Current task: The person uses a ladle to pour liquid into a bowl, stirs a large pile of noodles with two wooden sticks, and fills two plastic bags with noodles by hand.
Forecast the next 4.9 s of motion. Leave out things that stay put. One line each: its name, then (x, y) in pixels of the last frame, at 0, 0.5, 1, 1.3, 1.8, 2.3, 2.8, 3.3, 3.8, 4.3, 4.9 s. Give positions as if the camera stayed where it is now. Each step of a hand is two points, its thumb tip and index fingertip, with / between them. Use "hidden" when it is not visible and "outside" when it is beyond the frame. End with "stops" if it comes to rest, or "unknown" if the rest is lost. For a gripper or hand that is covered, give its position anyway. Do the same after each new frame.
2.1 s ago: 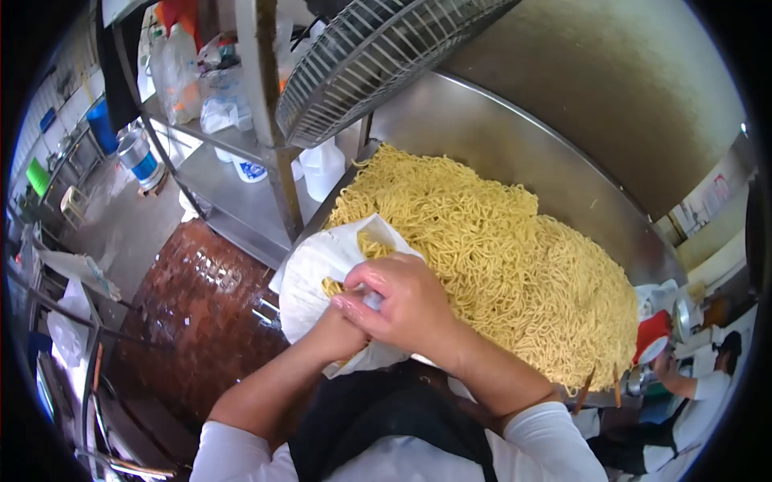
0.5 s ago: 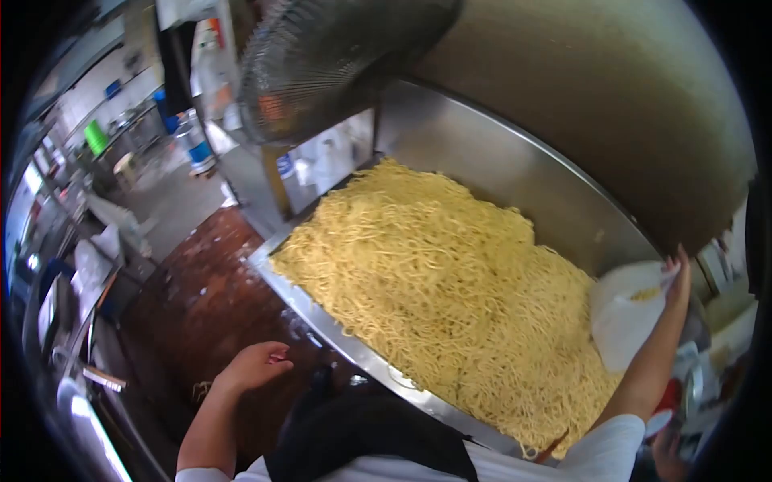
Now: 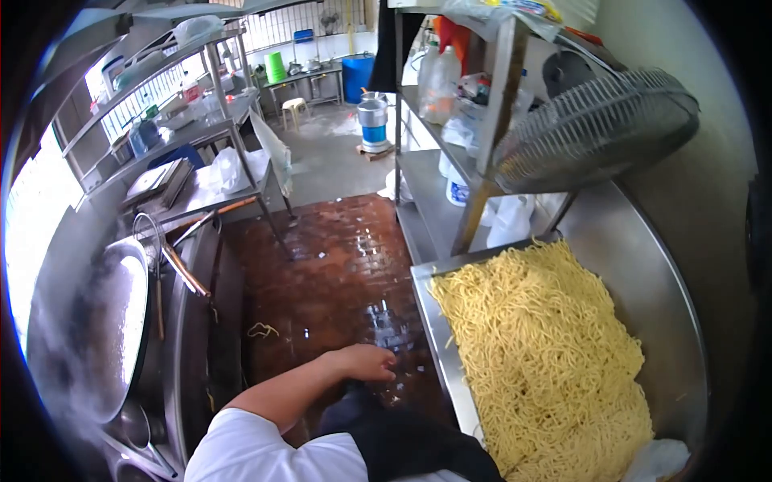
white plastic bag: hidden hidden hidden hidden hidden (222, 172) (213, 178) (196, 156) (287, 149) (320, 154) (368, 215)
translucent pack of plastic bags: (226, 171) (226, 171) (226, 171) (226, 171) (226, 175) (229, 170) (228, 174) (207, 138) (220, 162) (237, 171) (237, 171)
left hand: (392, 374)/(389, 363) (303, 256)/(308, 249) (241, 183)/(248, 188) (206, 164)/(211, 167) (231, 177)/(227, 176) (213, 170)/(212, 175) (193, 171)/(191, 173) (182, 153)/(185, 153) (227, 168)/(218, 166) (226, 162)/(212, 164) (328, 183)/(335, 193)

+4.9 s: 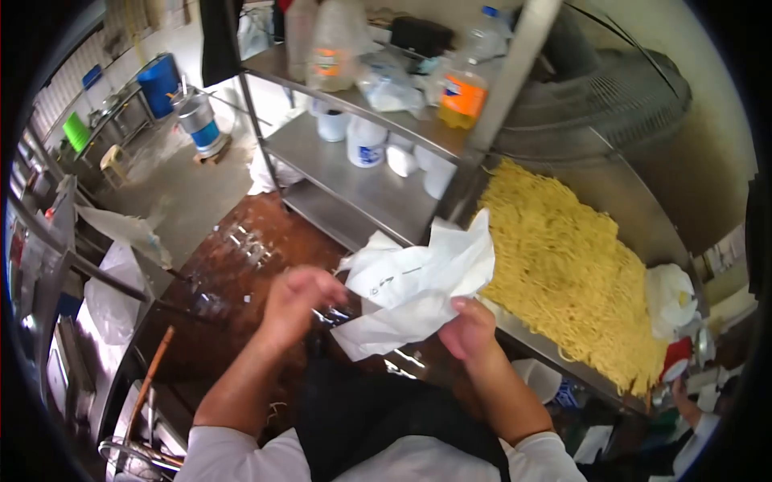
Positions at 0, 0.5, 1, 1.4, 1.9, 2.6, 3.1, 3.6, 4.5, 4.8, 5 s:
white plastic bag: (416, 287) (471, 298) (414, 323) (432, 322) (457, 331) (515, 305) (577, 323) (577, 313) (603, 320) (600, 343) (584, 334)
left hand: (330, 287)/(340, 287) (405, 317)/(417, 327) (285, 365)/(270, 351) (249, 372)/(244, 368) (370, 350)/(404, 340) (507, 305)/(516, 307) (588, 313)/(583, 311) (547, 288)/(560, 287) (561, 305)/(558, 306) (581, 308)/(584, 310) (577, 319)/(583, 313)
right hand: (452, 302)/(433, 265) (502, 319)/(481, 275) (450, 293)/(430, 286) (460, 319)/(445, 299) (492, 328)/(468, 303) (530, 334)/(542, 304) (582, 331)/(585, 297) (612, 281)/(602, 285) (641, 300)/(640, 292) (606, 277)/(612, 244) (569, 279)/(578, 251)

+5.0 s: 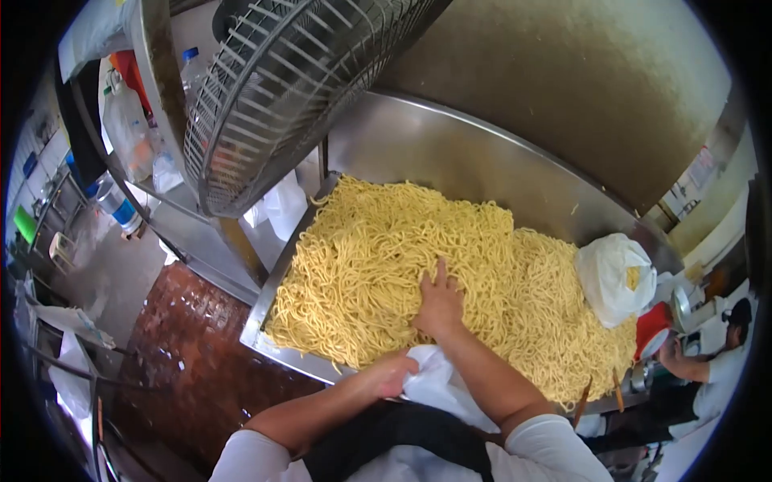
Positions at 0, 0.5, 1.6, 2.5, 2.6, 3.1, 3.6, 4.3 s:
white plastic bag: (444, 383) (438, 378) (445, 355) (371, 384) (380, 386) (382, 391) (370, 388) (376, 402)
large handful of yellow noodles: hidden (450, 221) (485, 212) (406, 347) (402, 349) stops
stuck-together noodle strands: hidden hidden hidden hidden hidden hidden (406, 288) (477, 277)
left hand: (423, 368)/(441, 355) (412, 335)/(427, 348) (384, 305)/(404, 300) (326, 343)/(319, 339) (350, 331)/(350, 340) (349, 337)/(348, 340) (339, 354)/(328, 338) (397, 304)/(406, 308)
right hand: (418, 312)/(425, 273) (451, 233)/(456, 216) (503, 180)/(494, 174) (451, 351)/(451, 313) (444, 348)/(444, 312) (457, 303)/(457, 296) (431, 272)/(427, 281) (574, 196)/(556, 230)

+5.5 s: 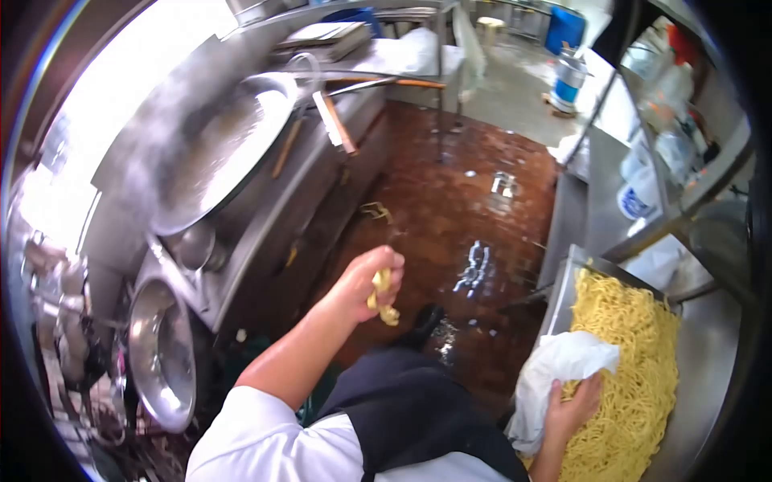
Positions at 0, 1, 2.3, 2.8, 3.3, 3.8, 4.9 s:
white plastic bag: (552, 380) (563, 355) (550, 388) (553, 379) (567, 377) (618, 405) (618, 405)
large handful of yellow noodles: (572, 400) (572, 400) (572, 400) (564, 406) (588, 406) stops
stuck-together noodle strands: hidden hidden hidden hidden (617, 392) (677, 390) (642, 425)
left hand: (399, 256)/(393, 262) (63, 382)/(55, 379) (611, 377)/(637, 342) (622, 350)/(611, 359) (617, 349)/(628, 339) (667, 403)/(676, 394) (650, 398)/(640, 399)
right hand: (557, 385)/(590, 374) (572, 373)/(589, 370) (585, 438)/(612, 423) (573, 448)/(591, 442) (618, 394)/(619, 394) (691, 388)/(693, 380) (638, 443)/(632, 435)

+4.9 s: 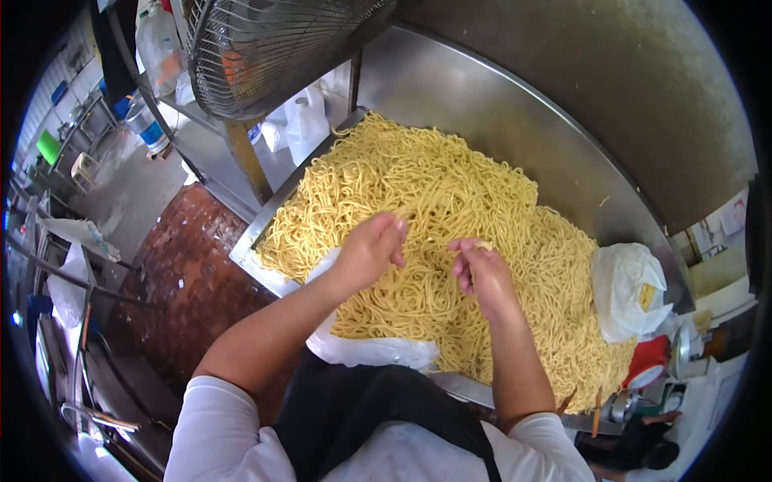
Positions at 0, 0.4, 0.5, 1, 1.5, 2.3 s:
stuck-together noodle strands: (440, 235) (396, 85) (369, 155) (398, 327) outside hidden
left hand: (404, 228)/(401, 239) (404, 106)/(420, 145) (389, 155)/(405, 186) (391, 326)/(391, 301) outside/(274, 473) unknown
right hand: (464, 240)/(450, 244) (370, 259)/(357, 247) (385, 256)/(366, 262) (384, 261)/(369, 267) outside outside

